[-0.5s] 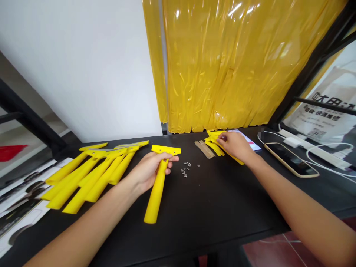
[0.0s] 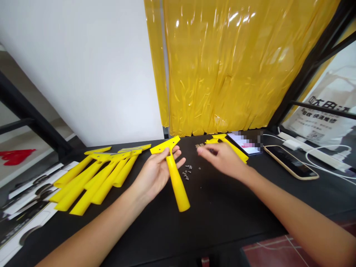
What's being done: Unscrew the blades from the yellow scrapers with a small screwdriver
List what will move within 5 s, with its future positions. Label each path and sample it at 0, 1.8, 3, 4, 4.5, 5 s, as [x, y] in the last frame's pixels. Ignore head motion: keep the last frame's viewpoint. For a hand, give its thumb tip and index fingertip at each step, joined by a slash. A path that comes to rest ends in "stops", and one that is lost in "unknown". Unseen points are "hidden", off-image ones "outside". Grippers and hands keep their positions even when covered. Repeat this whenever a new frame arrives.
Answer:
yellow scraper: [175, 172] [231, 154] hidden [234, 148] stops
yellow scraper: [98, 182] [102, 176] [155, 172] [169, 186] [162, 184] [163, 184]
small red-handled screwdriver: [208, 149] [232, 141] [210, 146] [204, 148] stops
metal scraper blade: hidden hidden [169, 141] [175, 148] [167, 145] [168, 145]
left hand: [170, 150]/[174, 146] [123, 162]/[115, 158] [171, 152]/[173, 163] [180, 151]/[181, 155] [178, 155]/[182, 158] [181, 156]/[183, 160]
right hand: [198, 151]/[200, 158] [223, 145]/[231, 143] [222, 138]/[213, 142] [214, 151]/[207, 148] stops

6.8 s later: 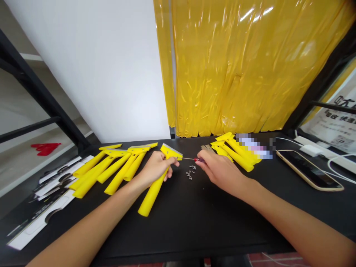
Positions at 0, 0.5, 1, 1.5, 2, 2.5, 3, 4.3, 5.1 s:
yellow scraper: [158, 179] [168, 185] [168, 184] [168, 185] [169, 183] [170, 186] [170, 191] stops
small red-handled screwdriver: [199, 159] [203, 159] [204, 159] [202, 158] [202, 158] [203, 157] [206, 160] [205, 158] [202, 160]
metal scraper blade: [173, 149] [182, 154] [179, 151] [178, 151] [177, 150] [180, 153] [184, 156] [181, 153] [184, 156]
left hand: [180, 158]/[179, 166] [186, 162]/[189, 172] [183, 158]/[186, 168] [183, 158]/[185, 169] [182, 157]/[184, 169] [185, 161]/[186, 172] [187, 165]/[188, 175] [186, 162]/[187, 172] [188, 165]/[188, 175]
right hand: [197, 162]/[200, 164] [203, 157]/[200, 156] [203, 155]/[199, 149] [204, 156]/[200, 148] [203, 158]/[198, 152] [204, 154]/[201, 153] [205, 152]/[201, 151] [205, 154]/[202, 149] [202, 158]/[200, 156]

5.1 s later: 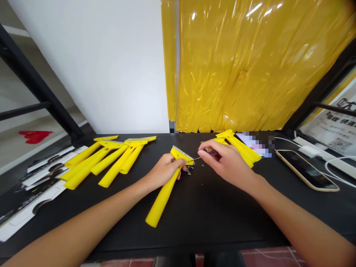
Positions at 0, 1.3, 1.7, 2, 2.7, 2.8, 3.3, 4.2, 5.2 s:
yellow scraper: [167, 185] [156, 166] [161, 165] [159, 163] [162, 185] [163, 185] [163, 183] [163, 180] [159, 174]
small red-handled screwdriver: [202, 156] [213, 142] [206, 150] [214, 143] [205, 156] [204, 158] [202, 158] [201, 155] [198, 157]
metal scraper blade: [184, 152] [190, 165] [192, 170] [191, 164] [188, 149] [189, 150] [186, 148] [183, 146] [180, 143]
left hand: [187, 161]/[187, 171] [175, 165]/[182, 162] [179, 164]/[181, 167] [182, 162]/[184, 163] [190, 155]/[191, 159] [190, 156]/[191, 158] [190, 154]/[189, 157] [187, 154]/[183, 158] [177, 154]/[178, 154]
right hand: [202, 154]/[201, 152] [219, 136]/[216, 139] [207, 145]/[206, 149] [221, 139]/[217, 141] [210, 160]/[207, 156] [209, 161]/[206, 157] [207, 165]/[203, 161] [205, 161]/[201, 155] [197, 158]/[200, 168]

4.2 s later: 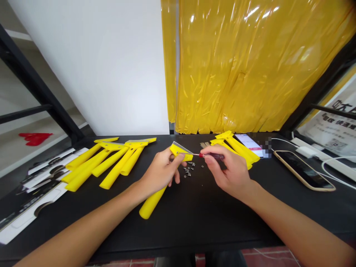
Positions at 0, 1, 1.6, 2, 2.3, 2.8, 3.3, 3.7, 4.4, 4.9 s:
yellow scraper: [164, 181] [160, 175] [163, 167] [163, 167] [162, 168] [162, 170] [163, 170] [170, 186] [170, 190] [173, 189]
small red-handled screwdriver: [201, 156] [198, 158] [196, 157] [198, 157] [199, 153] [196, 156] [202, 156] [210, 151] [206, 158] [206, 156]
metal scraper blade: [184, 147] [180, 144] hidden hidden hidden hidden hidden [192, 153] [195, 163] [197, 165]
left hand: [187, 155]/[184, 159] [178, 155]/[178, 155] [176, 149]/[182, 136] [176, 150]/[176, 136] [177, 148]/[175, 137] [177, 149]/[178, 142] [180, 152]/[180, 145] [193, 159]/[186, 158] [187, 159]/[192, 166] [191, 163]/[192, 165]
right hand: [206, 161]/[201, 156] [197, 159]/[200, 169] [195, 161]/[194, 162] [199, 154]/[194, 156] [200, 152]/[198, 153] [197, 154]/[197, 163] [201, 153]/[198, 153] [209, 148]/[209, 141] [208, 154]/[204, 150] [208, 150]/[204, 149]

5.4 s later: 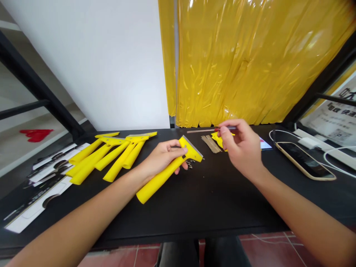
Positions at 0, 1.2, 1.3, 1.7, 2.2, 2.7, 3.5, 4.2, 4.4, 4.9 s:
yellow scraper: [168, 171] [166, 164] [167, 165] [168, 162] [171, 163] [170, 164] [166, 160] [163, 160] [172, 151] [216, 128]
small red-handled screwdriver: [216, 129] [215, 138] [217, 139] [204, 152] [201, 152] [201, 152] [224, 128] [226, 136] [221, 141] [219, 138]
metal scraper blade: [193, 145] [208, 138] [211, 139] [210, 143] stops
small yellow clamp plate: hidden [189, 151] [190, 151] [192, 151] [196, 158] [195, 158] [217, 131] [219, 138] hidden hidden
left hand: [191, 150]/[188, 152] [185, 159]/[188, 152] [185, 159]/[188, 153] [187, 160]/[192, 155] [188, 167]/[189, 163] [186, 166]/[192, 153] [181, 157]/[189, 157] [182, 156]/[188, 152] [180, 139]/[185, 127] [170, 135]/[166, 126]
right hand: [220, 131]/[220, 130] [208, 141]/[218, 148] [212, 142]/[222, 147] [193, 155]/[201, 161] [199, 177]/[191, 142] [199, 175]/[191, 141] [213, 137]/[216, 121] [218, 146]/[218, 128] [205, 142]/[203, 145] [213, 141]/[221, 148]

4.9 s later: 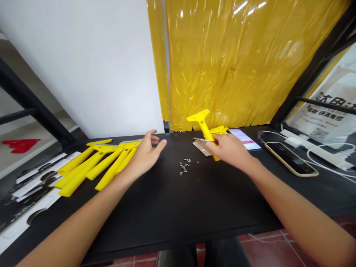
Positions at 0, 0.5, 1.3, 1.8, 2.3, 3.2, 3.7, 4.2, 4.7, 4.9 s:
yellow scraper: [207, 133] [228, 149] [226, 146] stops
yellow scraper: [115, 166] [115, 166] [118, 150] [158, 172] [155, 166] [148, 172] stops
small red-handled screwdriver: [212, 142] [231, 137] [210, 130] [200, 142] [204, 138] [196, 150] [196, 149] [195, 150] [195, 151] [190, 155]
left hand: [164, 141]/[160, 132] [139, 154]/[129, 149] [142, 136]/[144, 128] [178, 148]/[180, 148] [169, 147]/[164, 141] [174, 148]/[171, 154] [173, 147]/[164, 161] stops
right hand: [207, 145]/[214, 151] [223, 140]/[231, 140] [209, 134]/[207, 137] [201, 146]/[200, 145] [207, 142]/[206, 141] [196, 149]/[196, 151] [197, 150]/[197, 151] [196, 153]/[195, 154] [195, 151]/[194, 153] [190, 155]/[196, 167]

